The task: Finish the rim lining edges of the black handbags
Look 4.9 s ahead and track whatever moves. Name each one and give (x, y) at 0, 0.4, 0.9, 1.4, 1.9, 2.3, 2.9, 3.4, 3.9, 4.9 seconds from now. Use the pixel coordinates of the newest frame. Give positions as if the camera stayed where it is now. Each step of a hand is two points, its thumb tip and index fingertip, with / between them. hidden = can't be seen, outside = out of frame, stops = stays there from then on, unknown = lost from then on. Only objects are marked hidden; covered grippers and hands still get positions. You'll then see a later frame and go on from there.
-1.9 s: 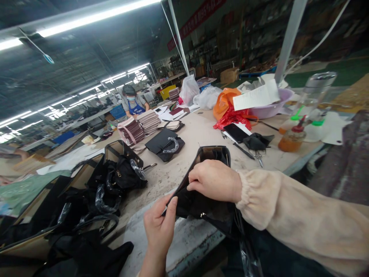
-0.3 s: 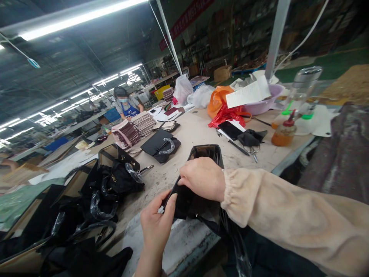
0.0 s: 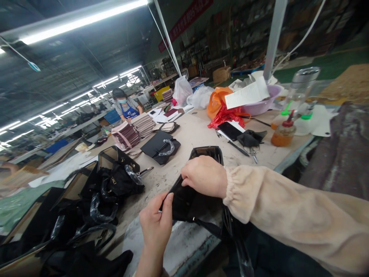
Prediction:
black handbag with lining: (201, 202) (201, 197) (201, 197) (201, 197) (201, 197) (205, 195) stops
left hand: (171, 196)/(172, 196) (173, 195)/(173, 198) (174, 196)/(173, 199) (174, 196)/(175, 200) (181, 184)/(176, 193) (179, 179)/(173, 191) (183, 179)/(175, 191) (184, 180)/(175, 192) (187, 170)/(181, 179) (190, 170)/(183, 181)
right hand: (184, 181)/(188, 180) (185, 174)/(192, 174) (186, 174)/(193, 173) (186, 174)/(183, 165) (186, 173)/(189, 171) (195, 170)/(190, 159) (193, 166)/(189, 158) (194, 166)/(193, 162) (197, 164)/(192, 158) (199, 158)/(198, 157)

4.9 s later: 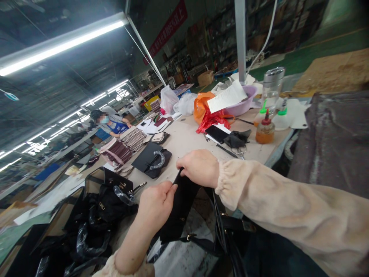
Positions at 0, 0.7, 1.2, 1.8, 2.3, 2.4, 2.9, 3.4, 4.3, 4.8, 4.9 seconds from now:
black handbag with lining: (194, 211) (196, 207) (196, 204) (195, 205) (193, 205) (193, 205) (191, 202) (193, 206) (199, 211) (202, 202) (201, 202)
left hand: (174, 186)/(169, 199) (175, 178)/(170, 191) (178, 180)/(171, 192) (179, 181)/(172, 193) (183, 181)/(173, 189) (186, 176)/(175, 183) (180, 164)/(175, 173) (177, 164)/(175, 173) (156, 192)/(151, 209) (201, 179)/(195, 182) (203, 181)/(197, 189)
right hand: (182, 172)/(182, 170) (191, 168)/(188, 167) (189, 160)/(193, 164) (186, 159)/(189, 163) (185, 159)/(188, 163) (185, 160)/(188, 162) (207, 176)/(203, 154) (231, 250)/(212, 223) (233, 173)/(212, 162) (217, 176)/(209, 161) (217, 175)/(210, 164)

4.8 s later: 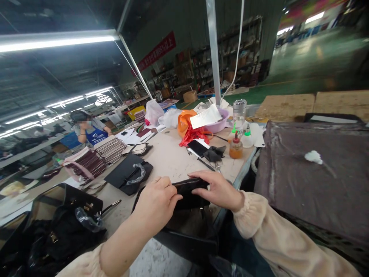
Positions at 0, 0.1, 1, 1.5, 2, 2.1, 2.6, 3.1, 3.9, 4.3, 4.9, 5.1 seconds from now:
black handbag with lining: (180, 219) (179, 220) (180, 220) (179, 220) (178, 222) (177, 223) (177, 222) (177, 222) (178, 221) (179, 221) (180, 228) (180, 230)
left hand: (180, 194)/(174, 198) (181, 196)/(176, 205) (178, 191)/(176, 198) (178, 190)/(175, 197) (175, 191)/(170, 199) (173, 191)/(169, 198) (172, 189)/(170, 195) (172, 189)/(171, 195) (171, 186)/(171, 192) (172, 188)/(171, 194) stops
right hand: (195, 191)/(189, 176) (195, 190)/(189, 179) (193, 189)/(191, 187) (187, 189)/(189, 188) (188, 188)/(192, 191) (188, 188)/(192, 191) (189, 190)/(190, 187) (191, 188)/(193, 189) (194, 191)/(187, 180) (190, 189)/(193, 188) (189, 187)/(197, 190) (188, 187)/(194, 191)

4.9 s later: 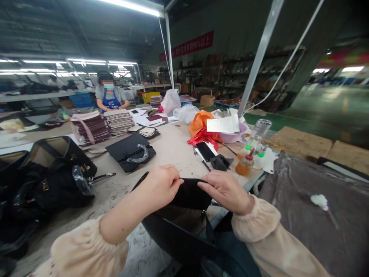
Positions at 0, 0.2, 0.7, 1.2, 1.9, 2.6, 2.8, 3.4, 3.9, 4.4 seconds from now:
black handbag with lining: (181, 222) (180, 224) (177, 228) (178, 228) (178, 229) (178, 230) (175, 230) (172, 228) stops
left hand: (181, 181)/(177, 186) (181, 181)/(177, 186) (176, 186)/(173, 190) (175, 182)/(171, 187) (175, 179)/(172, 184) (174, 179)/(173, 182) (176, 182)/(171, 186) (167, 185)/(162, 187) (165, 181)/(161, 184) (165, 178)/(160, 181)
right hand: (201, 185)/(206, 191) (200, 185)/(202, 190) (199, 185)/(206, 193) (200, 184)/(207, 192) (200, 185)/(204, 192) (191, 183)/(191, 183) (187, 180)/(195, 190) stops

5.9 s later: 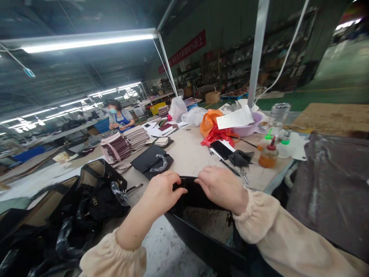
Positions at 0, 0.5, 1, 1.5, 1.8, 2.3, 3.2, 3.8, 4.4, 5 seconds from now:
black handbag with lining: (202, 223) (200, 226) (200, 225) (200, 223) (200, 223) (198, 222) (201, 226) (221, 241) (224, 239) (222, 236)
left hand: (184, 189)/(180, 186) (180, 184)/(175, 192) (179, 180)/(173, 190) (179, 179)/(173, 189) (179, 178)/(173, 188) (179, 179)/(171, 189) (183, 184)/(176, 192) (189, 189)/(187, 193) (193, 188)/(189, 189) (188, 181)/(185, 187)
right hand: (198, 180)/(203, 183) (197, 182)/(203, 186) (198, 182)/(204, 185) (197, 182)/(203, 186) (190, 185)/(196, 184) (187, 181)/(195, 182) (219, 202)/(230, 206) (195, 187)/(204, 190) (199, 183)/(207, 186) (197, 183)/(206, 189)

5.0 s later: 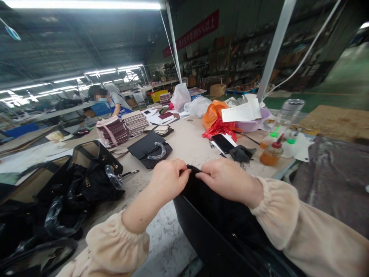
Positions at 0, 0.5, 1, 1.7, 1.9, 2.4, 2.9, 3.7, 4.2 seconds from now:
black handbag with lining: (220, 229) (216, 223) (214, 219) (214, 219) (208, 212) (203, 212) (220, 235) (218, 237) (216, 230)
left hand: (189, 170)/(185, 177) (188, 169)/(186, 175) (187, 168)/(187, 174) (186, 167)/(187, 172) (185, 168)/(187, 172) (194, 180)/(193, 172) (192, 188)/(191, 181) (181, 179)/(191, 174) (190, 174)/(191, 177)
right hand: (198, 174)/(207, 180) (195, 175)/(208, 183) (193, 172)/(202, 177) (194, 169)/(203, 177) (193, 168)/(202, 178) (199, 167)/(204, 174) (201, 169)/(203, 172) (208, 172)/(210, 176) (208, 172)/(211, 176)

